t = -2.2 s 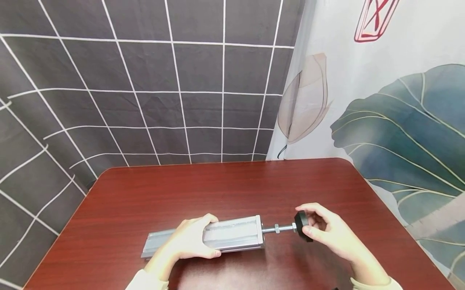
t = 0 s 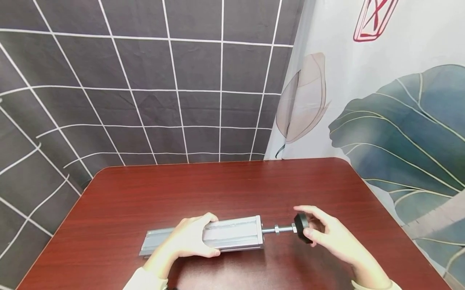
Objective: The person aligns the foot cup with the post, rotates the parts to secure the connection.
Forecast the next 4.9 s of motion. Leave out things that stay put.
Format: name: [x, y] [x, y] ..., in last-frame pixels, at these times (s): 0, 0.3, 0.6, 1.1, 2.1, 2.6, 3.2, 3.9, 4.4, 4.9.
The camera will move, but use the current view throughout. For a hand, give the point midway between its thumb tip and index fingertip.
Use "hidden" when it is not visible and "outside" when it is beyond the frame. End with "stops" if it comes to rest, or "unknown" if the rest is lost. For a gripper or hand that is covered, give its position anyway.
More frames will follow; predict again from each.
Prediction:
right hand: [302, 222] [306, 228] [304, 232] [302, 226] [307, 231] [304, 233] [303, 226] [308, 236] [307, 232] [305, 227]

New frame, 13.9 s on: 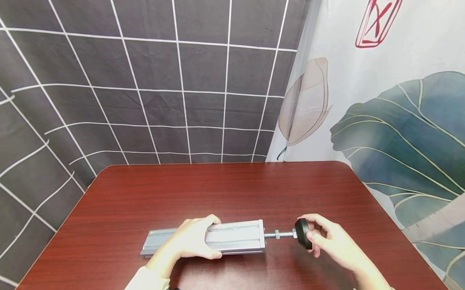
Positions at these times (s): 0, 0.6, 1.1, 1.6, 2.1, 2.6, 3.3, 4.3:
right hand: [307, 229] [310, 242] [307, 233] [307, 230] [311, 237] [306, 234] [308, 232] [304, 231]

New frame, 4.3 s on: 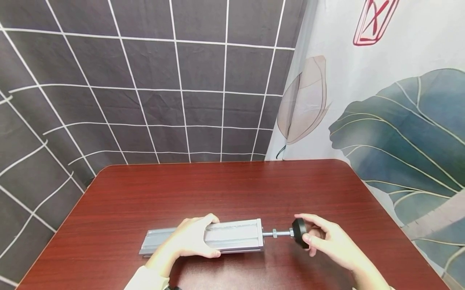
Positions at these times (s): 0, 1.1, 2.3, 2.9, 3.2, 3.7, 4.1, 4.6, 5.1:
right hand: [303, 229] [306, 233] [308, 238] [305, 230] [306, 230] [313, 235] [308, 237] [307, 229] [309, 238]

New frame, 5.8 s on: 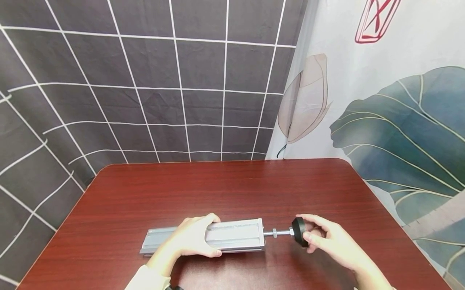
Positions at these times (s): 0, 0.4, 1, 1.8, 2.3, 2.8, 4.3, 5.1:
right hand: [305, 229] [311, 229] [307, 237] [309, 231] [306, 239] [306, 231] [313, 228] [306, 232]

